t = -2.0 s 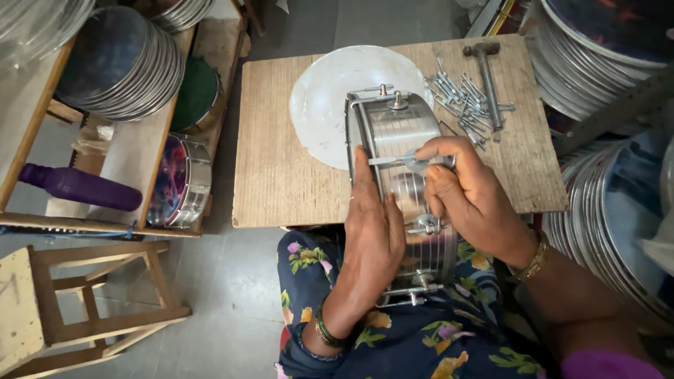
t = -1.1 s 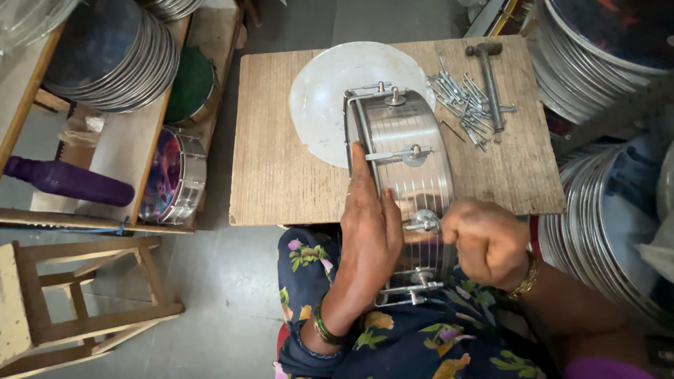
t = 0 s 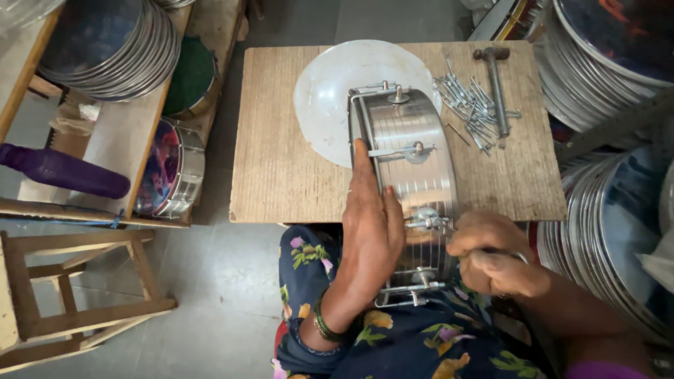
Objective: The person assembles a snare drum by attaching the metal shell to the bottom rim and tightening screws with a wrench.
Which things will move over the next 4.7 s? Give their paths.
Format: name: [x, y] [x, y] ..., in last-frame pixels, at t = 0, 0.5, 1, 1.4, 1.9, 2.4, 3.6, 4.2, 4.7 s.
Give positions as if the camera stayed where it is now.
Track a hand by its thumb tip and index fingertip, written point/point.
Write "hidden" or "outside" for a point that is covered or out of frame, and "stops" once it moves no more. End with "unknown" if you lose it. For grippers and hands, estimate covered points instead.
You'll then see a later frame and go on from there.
steel snare drum: [404, 195] [405, 180] [408, 191] [416, 189] [413, 184] [413, 192] [413, 185] [414, 191] [410, 190]
small steel wrench: [487, 244] [481, 228] [467, 193] [499, 261] [491, 233] [477, 200] [470, 185] [488, 255] [475, 217]
left hand: [386, 191]/[358, 144] [391, 191]/[364, 138] [391, 196]/[361, 148] [402, 195]/[371, 147] [399, 194]/[369, 143] [400, 194]/[368, 147] [400, 193]/[370, 150] [402, 190]/[372, 146] [401, 197]/[367, 153]
right hand: [461, 261]/[486, 261] [471, 230]/[486, 222] [466, 191]/[461, 167] [482, 271]/[499, 274] [470, 244]/[482, 237] [479, 198]/[480, 173] [468, 179]/[459, 154] [461, 258]/[492, 268] [476, 214]/[481, 189]

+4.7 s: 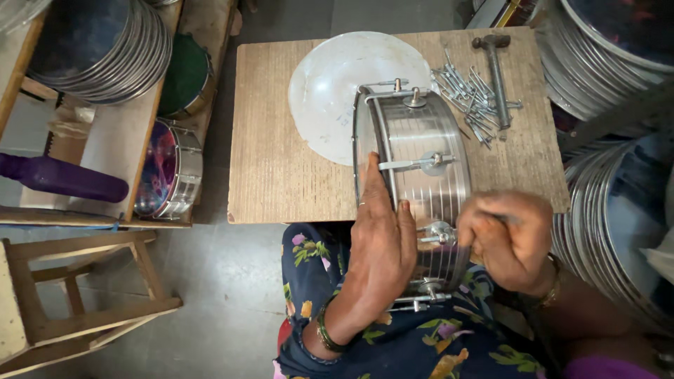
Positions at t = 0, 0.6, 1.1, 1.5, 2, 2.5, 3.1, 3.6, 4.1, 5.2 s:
steel snare drum: [413, 196] [403, 206] [388, 221] [395, 211] [401, 202] [400, 191] [392, 184] [390, 179] [395, 181] [399, 185]
small steel wrench: [481, 223] [558, 212] [457, 176] hidden hidden hidden [519, 132] [484, 219] [471, 184] [490, 201]
left hand: [402, 204]/[366, 158] [378, 209]/[347, 163] [359, 244]/[329, 198] [359, 253]/[328, 205] [357, 275]/[329, 228] [378, 255]/[341, 208] [377, 225]/[337, 183] [381, 221]/[341, 181] [387, 232]/[349, 189] [387, 235]/[351, 191]
right hand: [482, 220]/[487, 195] [571, 206]/[607, 175] [463, 140]/[466, 126] [407, 155]/[404, 154] [409, 145]/[406, 144] [410, 121]/[406, 122] [538, 114]/[540, 102] [500, 219]/[520, 203] [474, 165]/[473, 148] [509, 177]/[518, 157]

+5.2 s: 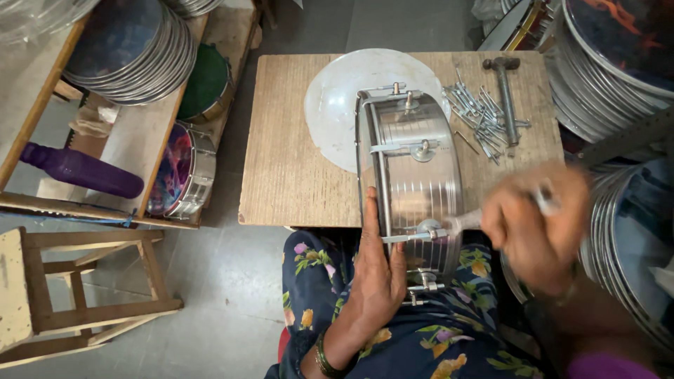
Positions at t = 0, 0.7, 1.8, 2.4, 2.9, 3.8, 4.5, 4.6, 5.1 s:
small steel wrench: [497, 213] [510, 220] [468, 209] [476, 232] [480, 260] [447, 194] [449, 195] [456, 193] [457, 190]
right hand: [516, 190]/[524, 172] [524, 200]/[538, 179] [467, 195]/[462, 175] [465, 210]/[455, 226] [459, 257]/[463, 253] [439, 178]/[425, 144] [446, 183]/[438, 139] [459, 182]/[458, 135] [451, 172]/[446, 136]

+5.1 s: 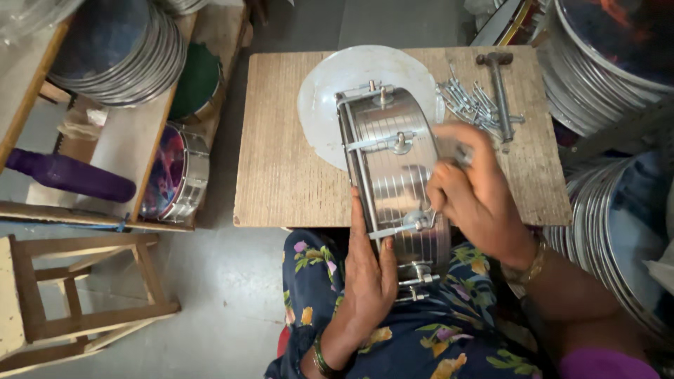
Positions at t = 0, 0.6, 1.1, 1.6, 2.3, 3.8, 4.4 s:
small steel wrench: [448, 186] [461, 226] [478, 241] [457, 192] [496, 216] [477, 197] [461, 196]
left hand: [384, 238]/[350, 196] [391, 240]/[359, 197] [389, 239]/[357, 196] [388, 237]/[401, 210] [396, 249]/[412, 227] [389, 241]/[403, 219] [400, 252]/[416, 228]
right hand: [442, 169]/[436, 132] [459, 218]/[456, 200] [478, 240]/[492, 228] [456, 188]/[455, 152] [500, 211]/[523, 170] [478, 179]/[485, 158] [459, 173]/[454, 153]

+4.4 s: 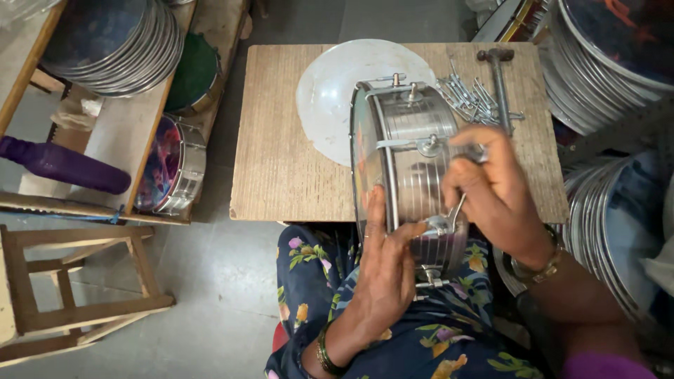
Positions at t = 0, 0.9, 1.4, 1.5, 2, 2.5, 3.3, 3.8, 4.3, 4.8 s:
small steel wrench: [464, 191] [488, 195] [457, 187] [456, 184] [485, 227] [459, 182] [458, 187] [481, 223] [462, 185] [477, 224]
left hand: [402, 246]/[419, 222] [395, 241]/[414, 216] [399, 243]/[415, 221] [400, 245]/[417, 221] [397, 242]/[416, 217] [400, 242]/[422, 216] [401, 246]/[422, 224] [394, 241]/[420, 211] [402, 243]/[427, 216] [390, 239]/[413, 210]
right hand: [463, 168]/[458, 148] [491, 180]/[498, 158] [452, 171]/[447, 158] [445, 163]/[435, 149] [473, 228]/[485, 226] [449, 159]/[438, 148] [446, 164]/[436, 155] [477, 225]/[483, 218] [454, 164]/[443, 149] [463, 222]/[466, 221]

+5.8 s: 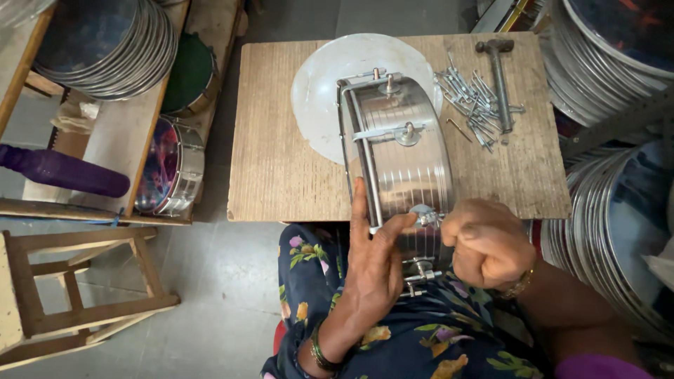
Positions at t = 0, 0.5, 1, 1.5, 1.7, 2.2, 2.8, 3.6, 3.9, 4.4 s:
steel snare drum: [397, 182] [394, 186] [395, 181] [391, 180] [390, 178] [391, 181] [388, 222] [377, 219] [376, 219] [402, 202]
small steel wrench: [474, 226] [451, 182] [474, 219] [470, 231] [473, 216] [466, 180] [494, 287] hidden hidden hidden
left hand: [384, 242]/[408, 213] [384, 238]/[405, 210] [383, 243]/[407, 211] [385, 241]/[408, 210] [385, 242]/[407, 209] [386, 241]/[406, 208] [368, 228]/[354, 184] [343, 243]/[312, 202] [344, 248]/[326, 208] [364, 264]/[342, 219]
right hand: [464, 223]/[465, 224] [446, 161]/[441, 143] [467, 226]/[483, 221] [448, 234]/[472, 241] [466, 215]/[484, 210] [464, 156]/[469, 138] [502, 276]/[526, 261] [426, 196]/[412, 198] [410, 189]/[397, 191] [412, 159]/[404, 156]

